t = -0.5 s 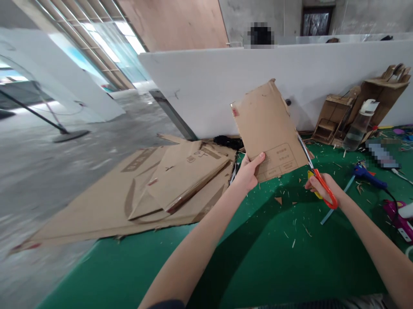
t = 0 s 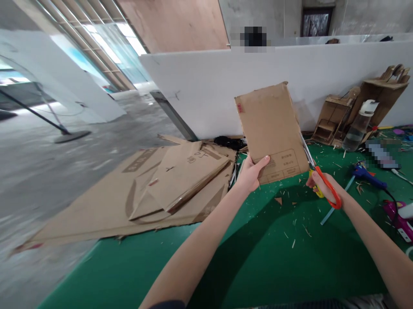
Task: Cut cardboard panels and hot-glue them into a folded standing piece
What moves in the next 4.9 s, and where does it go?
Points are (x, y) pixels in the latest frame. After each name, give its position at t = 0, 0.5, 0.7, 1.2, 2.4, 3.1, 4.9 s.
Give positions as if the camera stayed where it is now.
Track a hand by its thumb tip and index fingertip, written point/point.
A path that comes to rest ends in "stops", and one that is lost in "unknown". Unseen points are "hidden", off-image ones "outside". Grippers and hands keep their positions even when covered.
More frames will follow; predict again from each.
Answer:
creased brown cardboard panel: (272, 133) (276, 136) (277, 136) (280, 141) (280, 142) (280, 142) (280, 156)
orange and yellow scissors: (316, 172) (318, 172) (319, 171) (319, 172) (319, 171) (317, 174) (333, 165)
left hand: (271, 157)/(265, 149) (273, 159)/(267, 153) (274, 160)/(268, 154) (277, 162)/(271, 155) (277, 162)/(271, 156) (275, 163)/(270, 159) unknown
right hand: (312, 172)/(309, 186) (311, 173)/(316, 190) (311, 173)/(314, 190) (314, 171)/(314, 189) (314, 170)/(315, 190) (316, 169)/(312, 191) (313, 170)/(311, 165)

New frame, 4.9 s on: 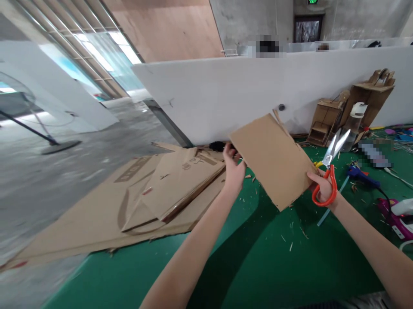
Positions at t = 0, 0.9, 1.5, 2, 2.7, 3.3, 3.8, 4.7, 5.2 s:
creased brown cardboard panel: (274, 160) (237, 112) (236, 108) (244, 116) (248, 118) (259, 125) (264, 128) (267, 132) (273, 135)
orange and yellow scissors: (327, 167) (311, 174) (310, 174) (310, 175) (309, 177) (311, 176) stops
right hand: (307, 172)/(305, 168) (302, 178)/(305, 180) (301, 177)/(302, 184) (301, 176)/(304, 186) (300, 179)/(305, 190) (301, 179)/(310, 191) (303, 177)/(311, 190) (302, 176)/(305, 188) (306, 173)/(309, 193)

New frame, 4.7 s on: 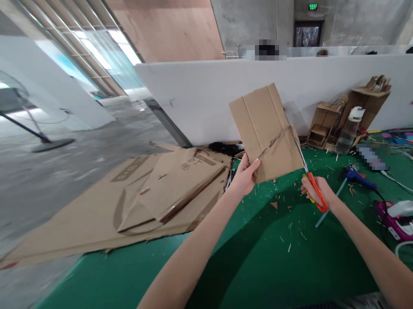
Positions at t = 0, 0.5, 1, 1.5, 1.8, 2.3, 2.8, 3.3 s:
creased brown cardboard panel: (267, 133) (272, 137) (273, 139) (274, 139) (274, 140) (271, 140) (255, 127) (280, 141)
orange and yellow scissors: (310, 177) (311, 176) (310, 178) (309, 178) (309, 177) (310, 174) (318, 168) (325, 162)
left hand: (260, 160)/(256, 148) (266, 163)/(262, 151) (266, 164)/(262, 153) (263, 163)/(260, 151) (265, 163)/(262, 152) (264, 162)/(261, 150) (252, 156)/(247, 144) (260, 163)/(260, 150)
right hand: (301, 177)/(303, 190) (304, 174)/(308, 194) (304, 177)/(305, 195) (301, 178)/(300, 191) (300, 177)/(303, 192) (302, 175)/(312, 191) unknown

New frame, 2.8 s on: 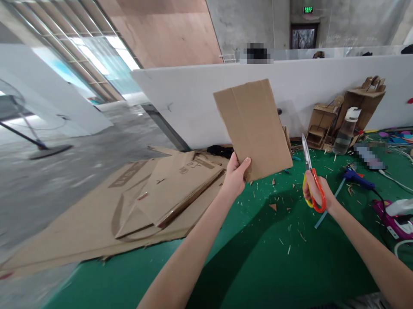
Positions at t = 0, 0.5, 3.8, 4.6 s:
creased brown cardboard panel: (253, 130) (278, 143) (239, 126) (249, 135)
orange and yellow scissors: (316, 169) (323, 163) hidden (299, 177)
left hand: (251, 158)/(245, 147) (258, 166)/(258, 152) (243, 155)/(237, 148) (249, 159)/(244, 154)

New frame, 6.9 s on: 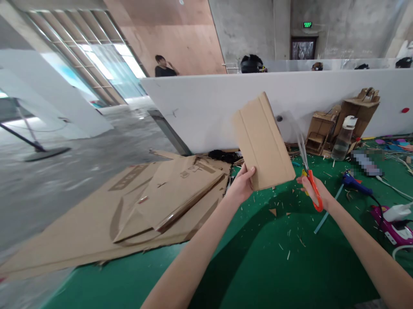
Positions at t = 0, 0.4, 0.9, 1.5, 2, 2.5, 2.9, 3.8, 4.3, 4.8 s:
creased brown cardboard panel: (263, 143) (272, 149) (276, 151) (277, 152) (276, 155) (294, 152) (295, 152) (297, 152) (278, 150) (279, 158)
orange and yellow scissors: (308, 175) (305, 179) (308, 177) (309, 176) (311, 174) (321, 167) (320, 168) (321, 170) (314, 171) (313, 173)
left hand: (257, 168)/(254, 159) (262, 173)/(260, 162) (267, 173)/(265, 162) (266, 173)/(265, 162) (268, 178)/(267, 166) (276, 230)/(265, 221) (276, 217)/(268, 217) unknown
right hand: (301, 177)/(299, 182) (298, 180)/(299, 191) (301, 176)/(302, 190) (302, 177)/(306, 193) (296, 180)/(298, 184) (305, 175)/(306, 173) (304, 174)/(309, 180) (306, 174)/(311, 181) (298, 178)/(300, 176) (300, 179)/(300, 178)

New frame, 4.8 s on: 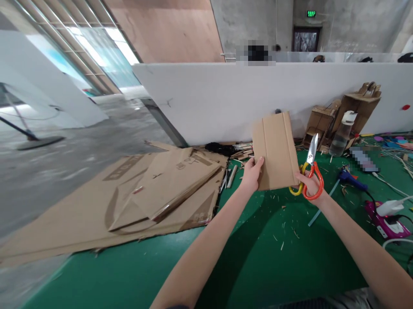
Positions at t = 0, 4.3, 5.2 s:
creased brown cardboard panel: (276, 152) (282, 144) (289, 144)
folded cardboard piece with taped edge: (178, 184) (241, 155) (242, 149)
left hand: (265, 156)/(264, 158) (237, 161)/(236, 160) (235, 160)/(233, 157)
right hand: (295, 173)/(296, 173) (297, 176)/(302, 175) (304, 172)/(304, 173)

